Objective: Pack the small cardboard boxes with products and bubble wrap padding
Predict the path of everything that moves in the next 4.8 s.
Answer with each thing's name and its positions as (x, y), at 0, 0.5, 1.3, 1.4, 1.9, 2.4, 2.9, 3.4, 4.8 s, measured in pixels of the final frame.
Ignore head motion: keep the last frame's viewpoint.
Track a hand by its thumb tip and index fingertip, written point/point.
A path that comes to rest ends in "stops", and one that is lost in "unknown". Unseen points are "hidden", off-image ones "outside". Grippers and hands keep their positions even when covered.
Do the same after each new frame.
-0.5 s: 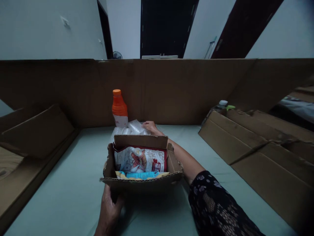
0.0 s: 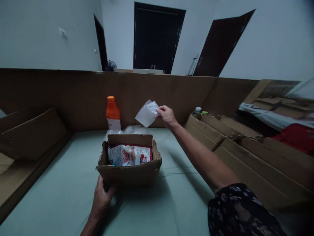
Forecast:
bubble wrap sheet: (148, 113) (166, 161) (166, 213) (167, 214) (165, 222) (160, 220) (164, 226) outside (128, 153)
left hand: (116, 179)/(109, 170) (111, 190)/(101, 177) (156, 226)/(152, 204) (156, 225)/(153, 203) outside/(164, 223) outside/(157, 219) outside/(139, 208) outside/(147, 204) (118, 189)/(122, 182)
right hand: (154, 108)/(155, 109) (175, 170)/(177, 173) outside/(185, 224) outside/(178, 233) outside/(176, 229) (172, 233)/(165, 224) (177, 233)/(171, 227) outside/(164, 216) (131, 153)/(130, 152)

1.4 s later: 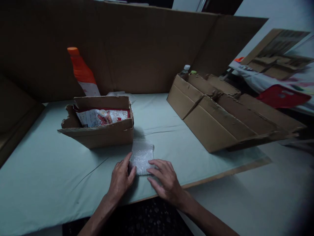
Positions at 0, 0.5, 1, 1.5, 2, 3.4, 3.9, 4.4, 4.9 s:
bubble wrap sheet: (142, 159) (140, 164) (137, 163) (140, 166) (137, 173) (111, 117) (109, 124) (103, 126) (130, 139)
left hand: (133, 166)/(132, 153) (134, 176)/(138, 164) (131, 173)/(132, 162) (130, 173)/(120, 157) (133, 172)/(126, 154) (92, 144)/(93, 138) (91, 144)/(93, 138) (90, 144)/(92, 138) (87, 143)/(69, 137)
right hand: (151, 174)/(146, 168) (150, 173)/(146, 166) (144, 169)/(139, 164) (147, 168)/(144, 165) (145, 178)/(138, 160) (100, 111)/(101, 112) (103, 118)/(107, 119) (95, 126)/(97, 129) (97, 112)/(96, 111)

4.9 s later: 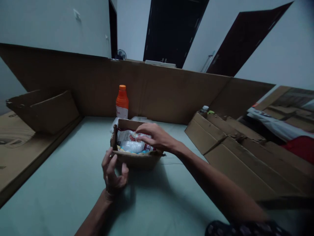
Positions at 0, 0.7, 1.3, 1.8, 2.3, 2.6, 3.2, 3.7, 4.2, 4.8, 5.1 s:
small cardboard box with white and blue packets: (136, 146) (134, 144) (142, 148) (158, 167) (157, 162) (156, 160) (135, 167) (105, 172) (81, 170) (71, 168) outside
left hand: (123, 162)/(118, 154) (121, 152)/(116, 147) (127, 166)/(118, 160) (137, 187)/(129, 172) (137, 182)/(129, 151) (133, 188)/(125, 152) unknown
right hand: (140, 137)/(137, 135) (152, 163)/(154, 148) (166, 174)/(166, 157) (177, 185)/(175, 171) (170, 180)/(168, 173) (169, 179)/(167, 172) (153, 181)/(151, 172) (133, 172)/(126, 166) (112, 162)/(106, 156) (103, 156)/(100, 151) (60, 150)/(63, 132)

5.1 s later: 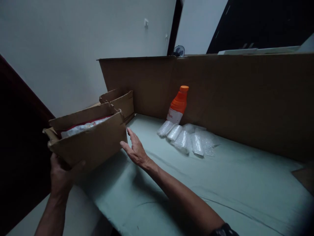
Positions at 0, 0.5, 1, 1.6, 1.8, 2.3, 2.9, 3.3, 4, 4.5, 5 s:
small cardboard box with red and orange packets: (120, 104) (120, 104) (120, 104) (122, 106) (123, 106) (126, 108) stops
small cardboard box with white and blue packets: (88, 139) (89, 126) (91, 127) (91, 127) (91, 127) (91, 127) (93, 123) (94, 121) (100, 121) (104, 121) (104, 121)
left hand: (86, 158)/(63, 145) (93, 140)/(79, 133) (101, 137)/(86, 126) (119, 105)/(118, 98) (119, 104)/(120, 99) (122, 106)/(121, 96) (97, 135)/(82, 125) (99, 135)/(86, 130) unknown
right hand: (122, 144)/(125, 129) (130, 163)/(127, 155) (130, 164)/(127, 160) (130, 163)/(127, 161) (130, 163)/(127, 161) (130, 163)/(127, 161) (130, 163)/(127, 162) (130, 163)/(127, 162) (157, 200)/(153, 196) unknown

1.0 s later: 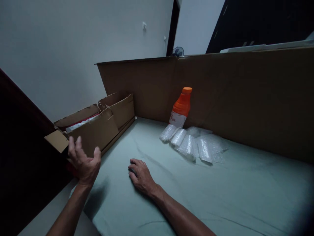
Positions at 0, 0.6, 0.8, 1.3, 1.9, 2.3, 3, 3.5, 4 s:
small cardboard box with red and orange packets: (120, 108) (121, 110) (122, 111) (126, 112) stops
small cardboard box with white and blue packets: (86, 132) (86, 132) (86, 132) (86, 132) (90, 131) (92, 128) (99, 127) (103, 127) (103, 127)
left hand: (98, 146)/(81, 135) (118, 110)/(117, 103) (118, 109)/(119, 104) (121, 111)/(119, 101) (94, 144)/(78, 134) (97, 144)/(83, 138) unknown
right hand: (131, 174)/(127, 169) (131, 173)/(127, 171) (131, 173)/(127, 171) (131, 173)/(127, 172) (131, 173)/(127, 172) (130, 174)/(127, 172) (162, 220)/(157, 214) unknown

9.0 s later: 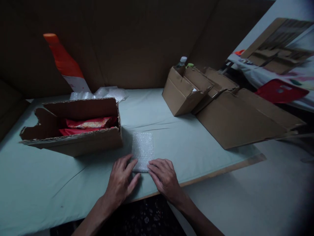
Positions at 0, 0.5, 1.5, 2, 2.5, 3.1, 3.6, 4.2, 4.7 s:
bubble wrap sheet: (142, 152) (144, 158) (144, 168) (138, 172) (136, 171) (137, 136) (107, 107) (80, 136) (81, 134)
left hand: (135, 171)/(138, 161) (136, 169)/(137, 159) (136, 165)/(135, 155) (136, 174)/(135, 165) (126, 173)/(128, 169) (75, 147)/(66, 134) (67, 149)/(68, 145) (66, 153)/(69, 150) (65, 152)/(68, 149)
right hand: (151, 171)/(146, 168) (151, 172)/(146, 166) (152, 169)/(149, 167) (145, 177)/(143, 176) (139, 176)/(136, 170) (142, 141)/(137, 134) (112, 114)/(110, 107) (91, 132)/(97, 133) (93, 131)/(100, 134)

